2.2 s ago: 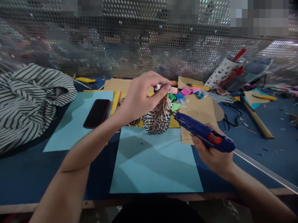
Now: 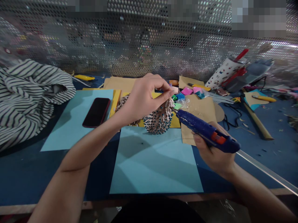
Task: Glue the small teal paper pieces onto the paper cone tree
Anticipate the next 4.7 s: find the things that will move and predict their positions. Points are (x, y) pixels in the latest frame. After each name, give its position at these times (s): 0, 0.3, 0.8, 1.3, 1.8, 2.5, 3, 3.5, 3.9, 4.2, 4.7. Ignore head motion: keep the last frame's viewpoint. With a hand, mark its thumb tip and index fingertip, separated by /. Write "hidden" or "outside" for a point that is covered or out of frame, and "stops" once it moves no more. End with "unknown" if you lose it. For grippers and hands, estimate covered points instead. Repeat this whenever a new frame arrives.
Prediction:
blue hot glue gun: (209, 132) (210, 134) (210, 135) (204, 134) (204, 136) (203, 137) (201, 141) (220, 141) (204, 136) (197, 133) (190, 135)
left hand: (174, 92)/(170, 96) (174, 91)/(170, 97) (175, 91)/(170, 96) (175, 91)/(170, 96) (175, 91)/(170, 96) (174, 91)/(170, 96) (174, 91)/(170, 96) (173, 88)/(174, 89) (146, 137)/(146, 138) (141, 147)/(143, 145) (143, 140)/(142, 143)
right hand: (193, 133)/(195, 135) (193, 135)/(197, 137) (193, 136)/(196, 138) (191, 135)/(194, 138) (192, 136)/(195, 139) (192, 137)/(196, 141) (191, 140)/(193, 143) (211, 142)/(216, 140) (207, 143)/(205, 133) (202, 143)/(199, 130) (198, 144)/(193, 129)

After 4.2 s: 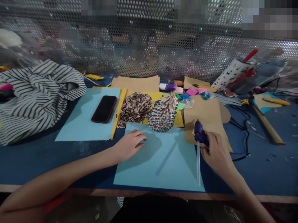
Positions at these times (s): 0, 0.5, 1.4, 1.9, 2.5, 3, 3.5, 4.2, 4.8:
blue hot glue gun: (200, 133) (193, 134) (192, 135) (192, 135) (192, 135) (194, 134) (207, 122) (219, 108) (220, 114)
left hand: (144, 143)/(146, 142) (146, 137)/(145, 140) (170, 111)/(171, 111) (164, 117)/(172, 110) (169, 139)/(174, 134) (184, 155)/(185, 145) stops
right hand: (205, 144)/(203, 130) (201, 145)/(196, 129) (200, 145)/(196, 131) (200, 146)/(196, 131) (199, 145)/(196, 131) (200, 142)/(196, 133) (207, 131)/(207, 126) (210, 120)/(213, 112) (218, 124)/(218, 117)

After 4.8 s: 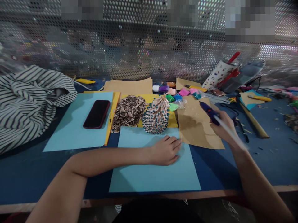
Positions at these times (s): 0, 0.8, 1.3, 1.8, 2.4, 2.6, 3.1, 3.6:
blue hot glue gun: (210, 113) (196, 117) (198, 119) stops
left hand: (179, 157)/(180, 144) (165, 94)/(166, 92) (168, 89)/(166, 91) (169, 89)/(168, 91) (151, 86)/(152, 85) (109, 98)/(111, 97) (99, 115)/(102, 112) (117, 117)/(118, 117)
right hand: (210, 122)/(209, 116) (197, 122)/(193, 117) (161, 149)/(160, 148) (159, 152)/(159, 152) stops

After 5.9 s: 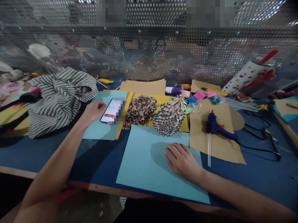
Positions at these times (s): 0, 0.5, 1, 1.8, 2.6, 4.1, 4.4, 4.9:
small clear bag of light green clay: (189, 110) (189, 110) (189, 110) (189, 110) (189, 110) (188, 110) (195, 107) (200, 140)
left hand: (104, 106)/(105, 109) (144, 137)/(143, 140) (152, 134)/(149, 136) (148, 114)/(148, 115) (143, 114)/(145, 116) (145, 115)/(148, 113) (144, 113)/(147, 113) (149, 124)/(153, 123)
right hand: (168, 154)/(166, 152) (168, 154)/(165, 151) (167, 154)/(165, 152) (184, 134)/(185, 137) (182, 136)/(182, 139) (188, 108)/(193, 105) (202, 101)/(200, 102) (211, 132)/(205, 129)

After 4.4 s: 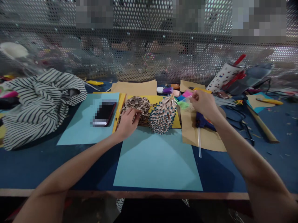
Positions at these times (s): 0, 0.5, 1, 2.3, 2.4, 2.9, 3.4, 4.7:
small clear bag of light green clay: (184, 105) (191, 134) (170, 153) (169, 149) (165, 151) (165, 152) (173, 151) (173, 149)
left hand: (138, 114)/(141, 114) (143, 124)/(147, 122) (152, 150)/(151, 152) (128, 142)/(129, 142) (144, 152)/(146, 152) (132, 127)/(134, 128) (100, 111)/(104, 107) (103, 112)/(107, 105)
right hand: (190, 99)/(189, 100) (199, 126)/(195, 124) (177, 150)/(176, 155) (177, 147)/(178, 156) (172, 148)/(173, 156) (172, 148)/(175, 157) (178, 145)/(181, 155) (179, 144)/(182, 154)

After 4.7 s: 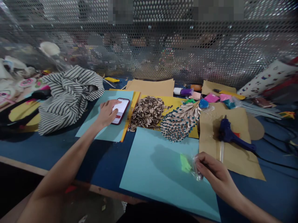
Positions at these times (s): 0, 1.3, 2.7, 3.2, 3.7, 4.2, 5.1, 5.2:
small clear bag of light green clay: (187, 164) (187, 163) (187, 163) (188, 162) (189, 148) (193, 154) (193, 157) (193, 157)
left hand: (116, 109)/(120, 103) (114, 111)/(119, 108) (114, 111)/(119, 103) (113, 109)/(114, 103) (126, 114)/(114, 102) (117, 114)/(118, 108) (117, 116)/(120, 110) (118, 116)/(121, 111)
right hand: (196, 160)/(197, 171) (197, 159)/(196, 170) (196, 160)/(196, 171) (197, 158)/(197, 169) (203, 151)/(201, 156) (209, 155)/(207, 162) stops

